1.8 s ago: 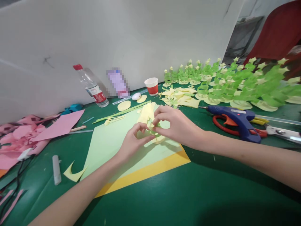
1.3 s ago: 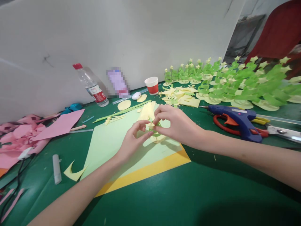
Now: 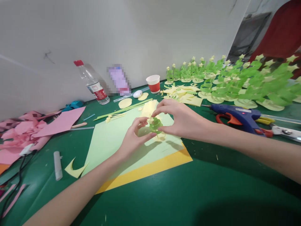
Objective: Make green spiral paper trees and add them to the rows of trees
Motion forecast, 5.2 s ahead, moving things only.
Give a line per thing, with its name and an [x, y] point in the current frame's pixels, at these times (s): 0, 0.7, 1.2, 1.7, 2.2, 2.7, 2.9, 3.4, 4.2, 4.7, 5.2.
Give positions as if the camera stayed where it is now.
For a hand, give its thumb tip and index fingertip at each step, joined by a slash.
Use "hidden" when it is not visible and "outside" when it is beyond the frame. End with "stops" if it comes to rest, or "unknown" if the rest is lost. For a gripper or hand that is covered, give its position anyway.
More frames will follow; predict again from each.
left hand: [156, 132]/[152, 123] [155, 132]/[151, 121] [153, 149]/[160, 144] stops
right hand: [158, 126]/[152, 120] [155, 123]/[155, 124] [156, 124]/[156, 124] [157, 124]/[155, 122] [154, 126]/[153, 126] [154, 125]/[154, 128] [154, 125]/[156, 129] [156, 125]/[158, 129] stops

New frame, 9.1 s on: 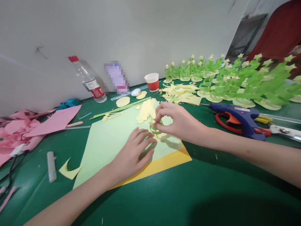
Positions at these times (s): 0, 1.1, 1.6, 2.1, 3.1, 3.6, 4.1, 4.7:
left hand: [153, 149]/[158, 145] [148, 146]/[158, 144] [142, 144]/[157, 142] [148, 145]/[159, 143] stops

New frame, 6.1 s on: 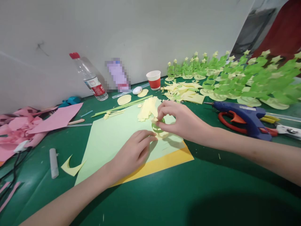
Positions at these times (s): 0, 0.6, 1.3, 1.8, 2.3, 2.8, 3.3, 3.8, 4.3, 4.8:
right hand: [158, 124]/[162, 126] [158, 123]/[161, 126] [158, 123]/[161, 126] [158, 123]/[161, 125] [158, 124]/[161, 126] [158, 124]/[160, 126] [156, 124]/[157, 126] [167, 120]/[155, 113] [175, 123]/[166, 130] [173, 122]/[166, 129]

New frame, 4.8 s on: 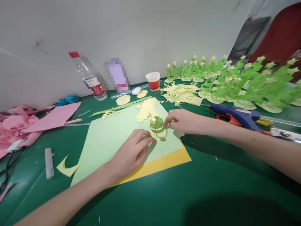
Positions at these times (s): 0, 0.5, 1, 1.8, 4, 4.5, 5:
green spiral paper tree with star: [158, 126] [158, 127] [157, 127] [155, 127] [219, 65] [220, 62] hidden
left hand: [147, 144]/[156, 144] [146, 144]/[151, 148] [147, 144]/[153, 143] [147, 144]/[153, 143] unknown
right hand: [171, 124]/[165, 130] [172, 117]/[164, 117] [154, 124]/[154, 124] [155, 124]/[155, 127] [212, 63]/[214, 62] [214, 55]/[215, 57] [215, 33]/[214, 37]

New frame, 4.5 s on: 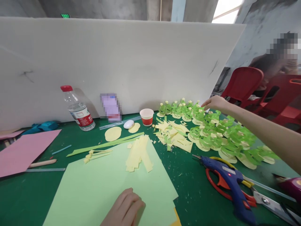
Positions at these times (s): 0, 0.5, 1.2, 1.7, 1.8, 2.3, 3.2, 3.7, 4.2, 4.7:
yellow star-tipped paper stick: hidden hidden hidden [103, 166] [124, 191] [142, 210] [142, 210] [142, 210] hidden hidden
long green paper strip: hidden hidden [110, 148] [110, 148] [110, 148] [110, 148] [108, 144] [106, 133] [151, 203] [171, 201]
right hand: [200, 106]/[201, 106] [203, 104]/[202, 105] outside outside outside [171, 225]/outside outside [169, 219]/outside [149, 165]/[146, 174] [180, 135]/[177, 142]

